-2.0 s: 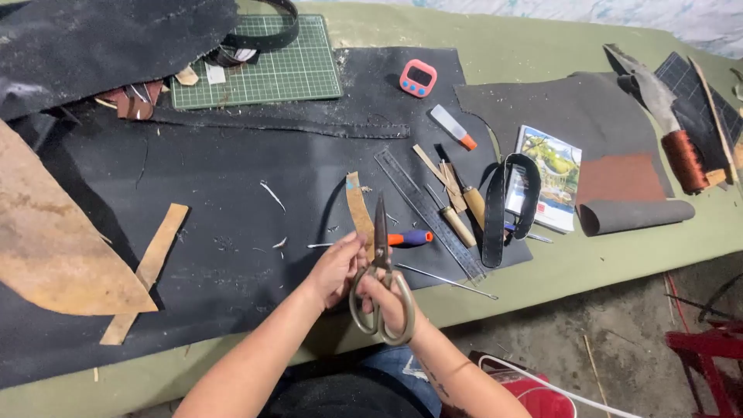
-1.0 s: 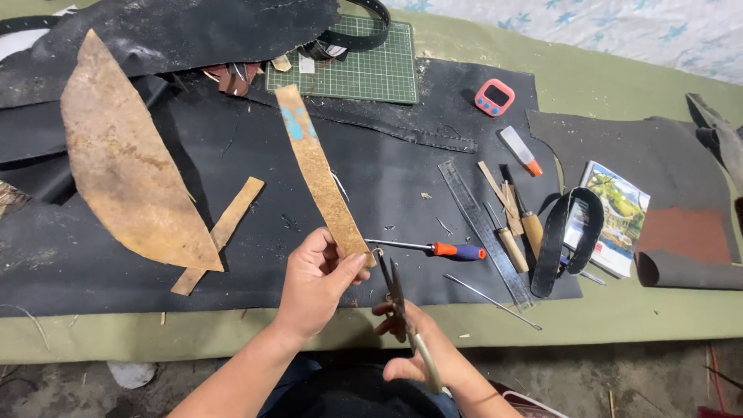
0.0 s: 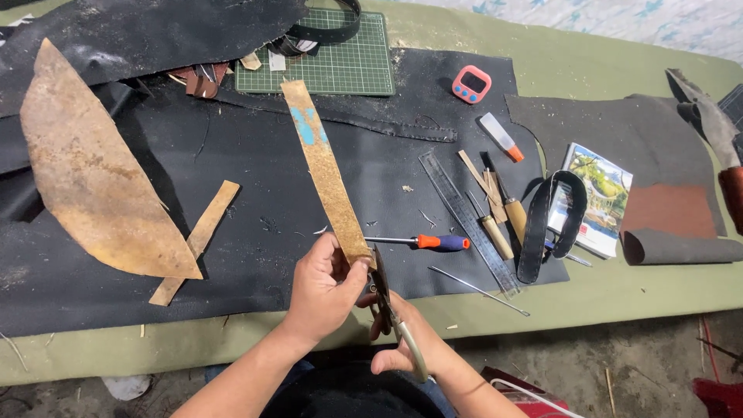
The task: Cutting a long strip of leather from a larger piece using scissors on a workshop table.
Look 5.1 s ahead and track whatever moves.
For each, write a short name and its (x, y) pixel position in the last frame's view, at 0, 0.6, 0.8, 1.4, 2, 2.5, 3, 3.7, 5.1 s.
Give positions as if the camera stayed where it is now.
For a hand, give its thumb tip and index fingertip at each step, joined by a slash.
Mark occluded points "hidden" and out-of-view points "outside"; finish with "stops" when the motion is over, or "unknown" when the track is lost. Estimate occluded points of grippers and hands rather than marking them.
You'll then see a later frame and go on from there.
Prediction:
large metal scissors: (391, 313) (389, 314) (389, 315) (388, 315) (385, 317) (388, 318) (386, 318) (440, 260) (476, 246)
tan leather strip with blue marks: (326, 176) (330, 177) (330, 180) (331, 183) (340, 191) (342, 196) (341, 194) (377, 269) (373, 248)
left hand: (363, 263)/(363, 255) (366, 267)/(360, 264) (370, 268)/(364, 266) (368, 271)/(365, 263) (368, 275)/(366, 270) (369, 275)/(367, 269) (370, 274)/(369, 264) (333, 284)/(344, 275) (288, 260)/(300, 260)
right hand: (378, 369)/(362, 302) (403, 351)/(371, 328) (404, 343)/(374, 332) (370, 325)/(378, 334) (382, 358)/(354, 287) (395, 341)/(371, 332) (383, 332)/(377, 340) (421, 305)/(406, 245) (426, 252)/(441, 240)

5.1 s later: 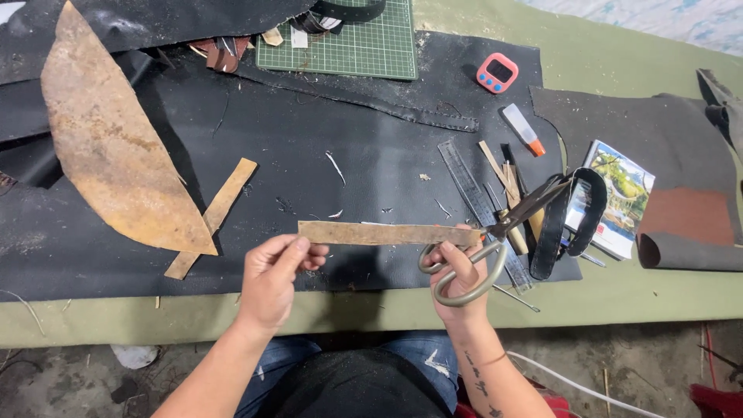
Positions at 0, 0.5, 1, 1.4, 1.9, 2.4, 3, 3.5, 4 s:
large metal scissors: (493, 238) (417, 265) (386, 291) (381, 304) (386, 307) (386, 306) (383, 294) stops
tan leather strip with blue marks: (389, 235) (319, 288) (252, 237) (247, 221) (288, 209) (269, 207) (249, 261) (255, 263) (261, 267)
left hand: (304, 241)/(316, 241) (387, 272)/(394, 245) (320, 229)/(343, 218) (347, 245)/(349, 220) (363, 251)/(362, 250) (344, 230)/(342, 229) (341, 236)/(333, 227) (342, 237)/(341, 230) (348, 242)/(348, 234)
right hand: (443, 241)/(457, 230) (377, 277)/(380, 276) (407, 347)/(353, 290) (403, 350)/(349, 304) (366, 327)/(369, 312) (375, 337)/(369, 305) (398, 344)/(349, 301) (408, 335)/(352, 301) (408, 326)/(371, 314)

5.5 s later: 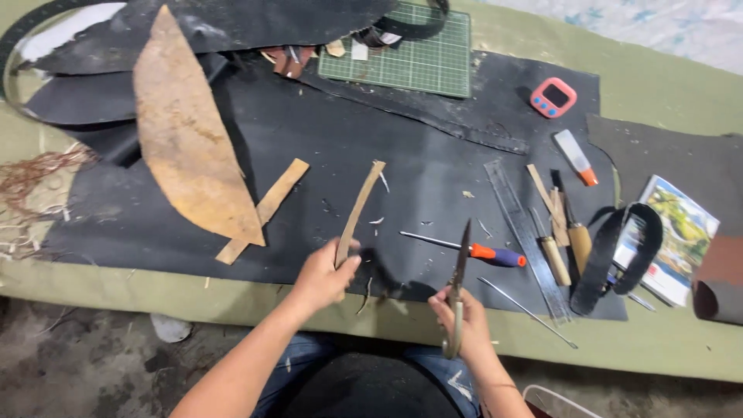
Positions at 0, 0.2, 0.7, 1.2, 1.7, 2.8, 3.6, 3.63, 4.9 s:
large metal scissors: (457, 290) (452, 287) (420, 292) (423, 289) (459, 281) (428, 307) (422, 300) (424, 300) (420, 324)
tan leather strip with blue marks: (358, 212) (333, 192) (337, 203) stops
plain tan leather strip: (267, 207) (267, 207) (275, 199) (294, 174) (372, 221) (420, 223) (343, 151) (343, 152) (377, 168)
left hand: (354, 260)/(358, 250) (322, 213)/(322, 198) (274, 207)/(270, 176) (292, 172)/(285, 189) (373, 215)/(368, 224) (410, 284)/(415, 279) (376, 238)/(376, 225) (376, 238)/(377, 226) (396, 261)/(400, 245)
right hand: (431, 300)/(436, 304) (428, 297)/(433, 300) (407, 305)/(414, 295) (412, 303)/(415, 291) (417, 297)/(438, 288) (401, 306)/(416, 295) (408, 331)/(401, 290) (410, 332)/(402, 292) (415, 381)/(391, 312)

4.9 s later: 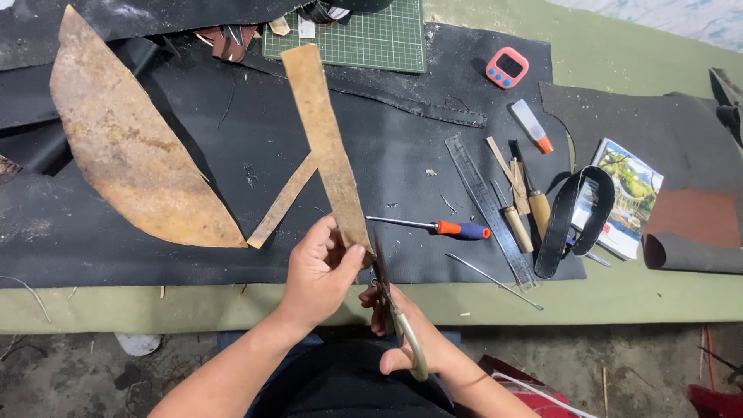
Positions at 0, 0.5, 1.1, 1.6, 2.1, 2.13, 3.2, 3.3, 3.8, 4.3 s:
large metal scissors: (391, 308) (391, 306) (393, 307) (393, 310) (394, 312) (394, 310) (394, 307) (395, 309) (397, 304) (414, 288)
plain tan leather strip: (327, 153) (319, 149) (322, 148) (335, 152) (335, 160) (334, 157) (329, 156) (332, 155) (340, 164) (360, 177)
right hand: (389, 366)/(363, 299) (386, 369)/(362, 295) (392, 367)/(366, 309) (405, 339)/(383, 327) (370, 320)/(393, 329) (374, 322)/(388, 327) (412, 353)/(378, 318) (412, 349)/(384, 321) (380, 323)/(389, 328) (389, 300)/(392, 304)

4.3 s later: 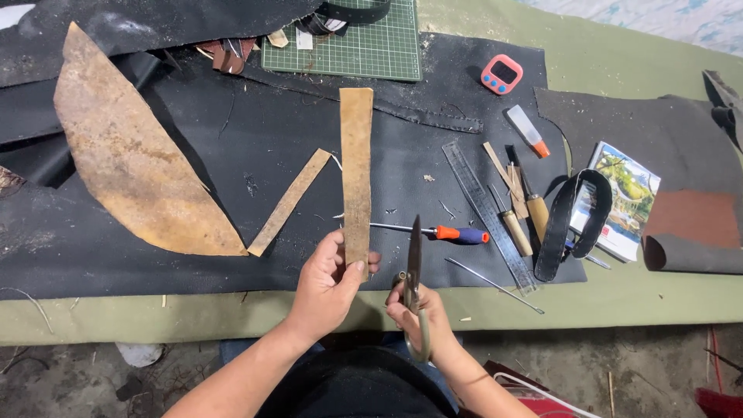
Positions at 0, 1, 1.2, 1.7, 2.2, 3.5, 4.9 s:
large metal scissors: (413, 293) (447, 270) (505, 247) (479, 254) (462, 262) (410, 287) (406, 312)
plain tan leather strip: (356, 183) (399, 227) (401, 263) (398, 270) (368, 242) (339, 179) (326, 218)
left hand: (362, 261)/(367, 242) (366, 276)/(355, 288) (371, 294)/(345, 303) (353, 297)/(354, 296) (309, 241)/(313, 217) (356, 251)/(357, 240) (340, 249)/(344, 245)
right hand: (388, 306)/(391, 309) (421, 274)/(418, 275) (479, 248)/(478, 236) (449, 258)/(456, 250) (434, 262)/(439, 258) (383, 310)/(382, 300) (396, 347)/(381, 286)

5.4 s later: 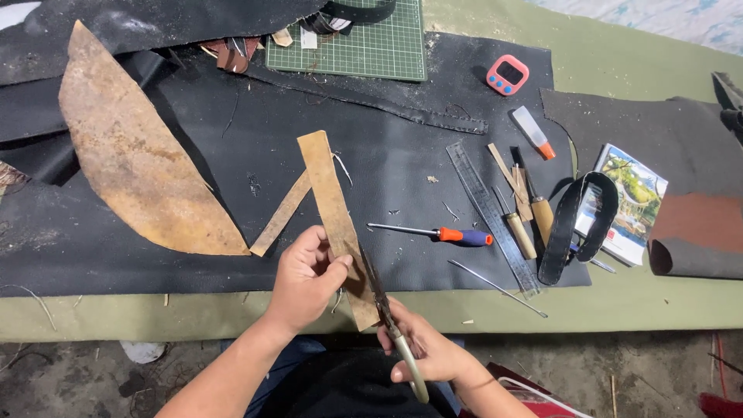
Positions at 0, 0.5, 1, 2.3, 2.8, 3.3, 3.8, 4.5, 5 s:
large metal scissors: (390, 327) (389, 321) (386, 320) (399, 312) (404, 310) (402, 313) (397, 316) (388, 308) (392, 310)
plain tan leather strip: (338, 230) (332, 224) (342, 235) (352, 224) (361, 227) (365, 230) (364, 234) (353, 228) (355, 231)
left hand: (348, 258)/(348, 252) (343, 251)/(344, 246) (347, 258)/(352, 221) (358, 247)/(356, 245) (371, 248)/(373, 240) (374, 255)/(375, 248) (371, 262)/(374, 254) (363, 257)/(366, 262) (362, 259)/(364, 262)
right hand: (389, 378)/(363, 308) (401, 368)/(366, 316) (390, 364)/(367, 314) (407, 344)/(372, 318) (416, 342)/(396, 325) (401, 332)/(391, 325) (382, 331)/(386, 332) (369, 345)/(370, 299) (386, 359)/(369, 274)

